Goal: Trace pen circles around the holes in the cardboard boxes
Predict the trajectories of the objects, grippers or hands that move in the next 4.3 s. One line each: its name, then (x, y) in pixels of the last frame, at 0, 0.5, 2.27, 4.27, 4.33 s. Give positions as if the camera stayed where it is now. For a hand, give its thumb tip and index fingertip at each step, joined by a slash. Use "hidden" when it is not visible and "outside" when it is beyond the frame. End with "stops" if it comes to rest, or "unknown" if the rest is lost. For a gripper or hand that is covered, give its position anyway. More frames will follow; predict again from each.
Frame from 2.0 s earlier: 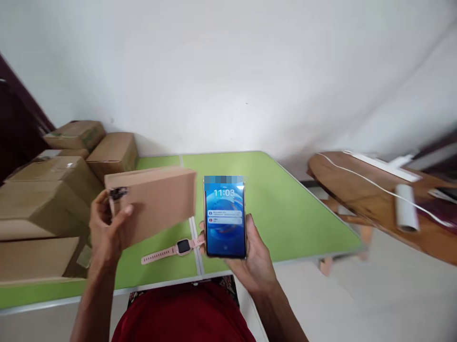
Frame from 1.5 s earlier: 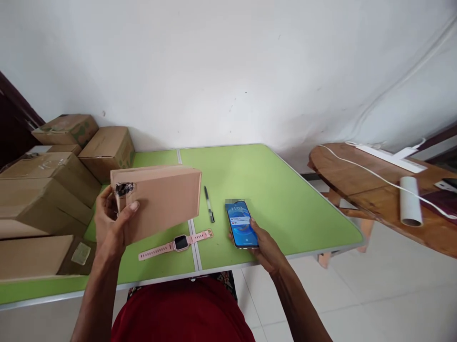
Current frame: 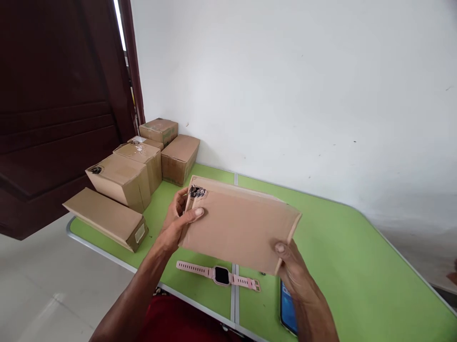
taped cardboard box with a dark torn corner: (239, 226) (234, 209) (162, 194) stops
long narrow cardboard box with a black-rimmed hole: (106, 219) (106, 219) (106, 219) (285, 287) (280, 283)
left hand: (201, 207)/(194, 190) (207, 195)/(200, 176) (174, 224)/(158, 218) (221, 296)/(211, 237) (221, 294)/(213, 238)

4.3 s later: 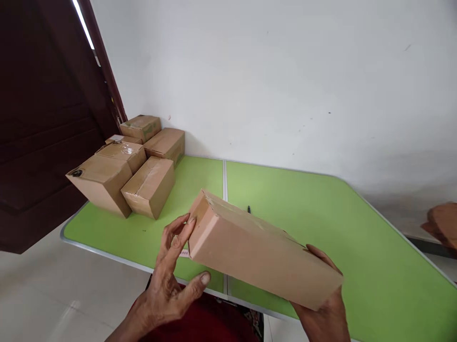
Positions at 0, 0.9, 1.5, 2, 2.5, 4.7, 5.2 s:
long narrow cardboard box with a black-rimmed hole: (262, 253) (243, 244) (229, 251) (214, 252) (190, 250) (237, 221) (225, 211)
left hand: (204, 268)/(191, 219) (189, 276)/(167, 201) (172, 269)/(161, 203) unknown
right hand: (279, 278)/(305, 247) (269, 274)/(282, 241) (263, 270)/(283, 235) (259, 267)/(285, 234) (238, 269)/(269, 225) (342, 245)/(280, 207) (296, 224)/(268, 211)

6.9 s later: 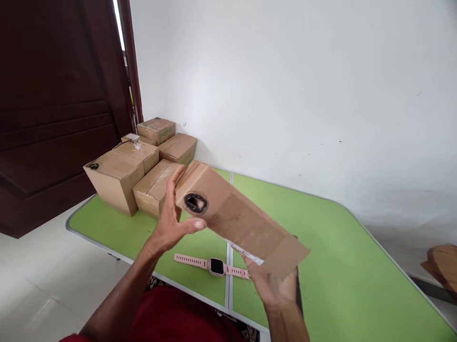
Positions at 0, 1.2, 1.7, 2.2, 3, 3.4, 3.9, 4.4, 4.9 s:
long narrow cardboard box with a black-rimmed hole: (239, 219) (237, 268) (223, 289) (216, 290) (206, 294) (201, 285) (210, 288) (231, 285) (228, 278)
black and grey pen: hidden hidden (259, 226) (259, 226) (259, 226) (259, 226) (246, 234) (338, 292) (283, 283)
left hand: (196, 218)/(181, 165) (245, 243)/(216, 181) (236, 236)/(221, 199) (227, 243)/(218, 198) (210, 236)/(201, 203) (210, 248)/(196, 205) (217, 277)/(201, 209) (238, 269)/(202, 194) (245, 282)/(207, 193)
right hand: (285, 240)/(273, 229) (245, 231)/(234, 201) (240, 240)/(231, 214) (234, 244)/(226, 217) (218, 238)/(222, 224) (253, 230)/(237, 218) (259, 233)/(251, 233) (295, 269)/(294, 268) (256, 268)/(255, 264)

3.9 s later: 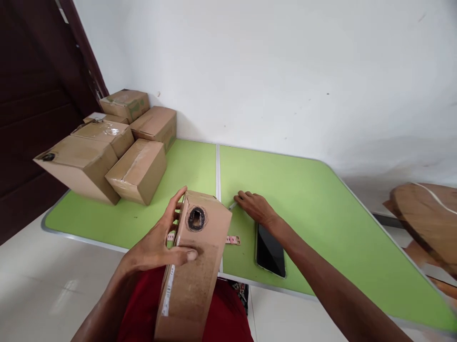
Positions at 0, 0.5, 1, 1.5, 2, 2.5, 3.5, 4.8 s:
long narrow cardboard box with a black-rimmed hole: (193, 266) (209, 264) (205, 259) (202, 261) (203, 261) (174, 252) (185, 259) hidden
smartphone: (270, 251) (270, 251) (270, 251) (270, 251) (270, 251) (270, 251) (266, 237) (203, 268)
black and grey pen: (233, 204) hidden (249, 283) (259, 283) (280, 263) (301, 210) (236, 212) (236, 212)
left hand: (198, 256)/(182, 189) (214, 249)/(177, 173) (221, 261)/(181, 171) (210, 255)/(177, 175) (209, 257)/(179, 179) (170, 220)/(149, 174) (186, 223)/(168, 177) unknown
right hand: (246, 201)/(239, 202) (271, 245)/(270, 245) (230, 247)/(224, 249) (237, 248)/(230, 257) (239, 227)/(241, 225) (263, 183)/(256, 171) (254, 242)/(280, 252) (239, 246)/(186, 237)

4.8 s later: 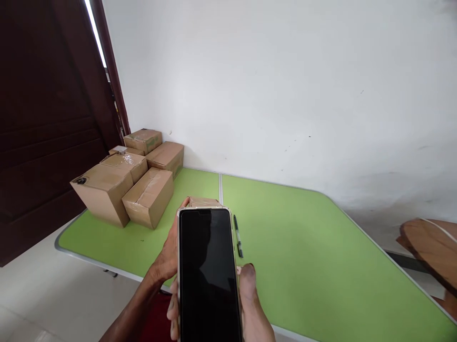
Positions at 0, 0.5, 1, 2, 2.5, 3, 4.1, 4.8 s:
long narrow cardboard box with a black-rimmed hole: hidden hidden hidden (192, 268) (198, 253) (251, 180) (332, 175) (336, 169)
smartphone: (208, 276) (206, 277) (288, 277) (288, 281) (281, 266) stops
right hand: (238, 259)/(193, 253) (233, 257)/(180, 273) (303, 266)/(271, 259) (292, 282)/(294, 289) (227, 270)/(243, 240) (246, 205)/(264, 183) (307, 197)/(338, 194) (304, 187)/(320, 186)

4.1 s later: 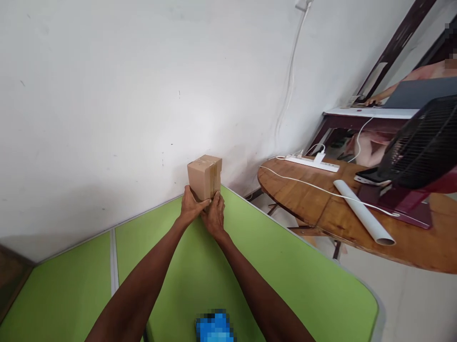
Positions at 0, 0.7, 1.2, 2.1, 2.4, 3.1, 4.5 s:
long narrow cardboard box with a black-rimmed hole: (205, 178) (209, 167) (206, 170) (198, 183) stops
left hand: (210, 201)/(197, 190) (203, 184)/(199, 180) (194, 251)/(183, 227) unknown
right hand: (202, 208)/(218, 190) (198, 193)/(207, 185) unknown

